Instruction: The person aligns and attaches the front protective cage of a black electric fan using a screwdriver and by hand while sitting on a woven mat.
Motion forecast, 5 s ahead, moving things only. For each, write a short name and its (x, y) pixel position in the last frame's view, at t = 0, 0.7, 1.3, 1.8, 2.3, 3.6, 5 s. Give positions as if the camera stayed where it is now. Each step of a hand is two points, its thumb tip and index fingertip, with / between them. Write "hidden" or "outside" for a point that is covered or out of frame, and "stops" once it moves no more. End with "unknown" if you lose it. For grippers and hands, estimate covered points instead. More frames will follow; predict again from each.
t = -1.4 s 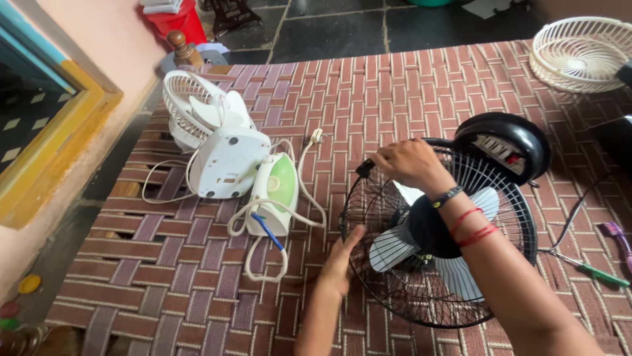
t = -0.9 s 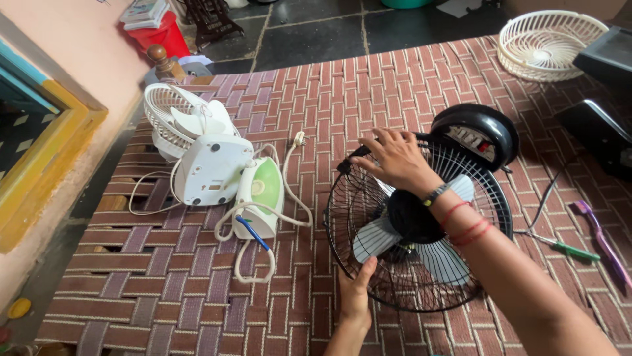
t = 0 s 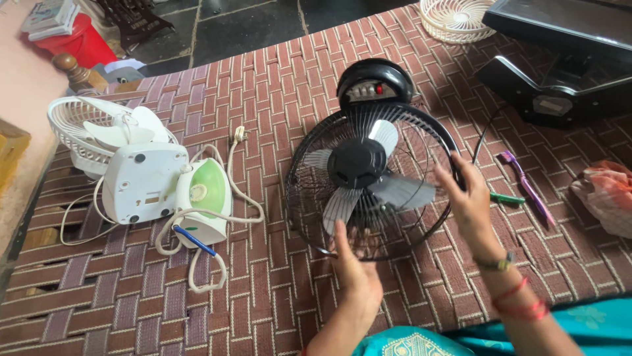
black electric fan: (363, 168) (382, 160) (375, 160) (373, 159) stops
green-handled screwdriver: (497, 197) (495, 198) (387, 271) (334, 254) (329, 246) stops
left hand: (338, 228)/(342, 227) (386, 224)/(356, 232) (377, 234)/(363, 237) (303, 220)/(310, 219) (311, 221)/(310, 212) stops
right hand: (440, 173)/(449, 155) (505, 209)/(500, 201) (389, 259)/(382, 240) (336, 259)/(336, 251) (338, 258)/(333, 240) (335, 252)/(333, 241) (334, 248)/(335, 242)

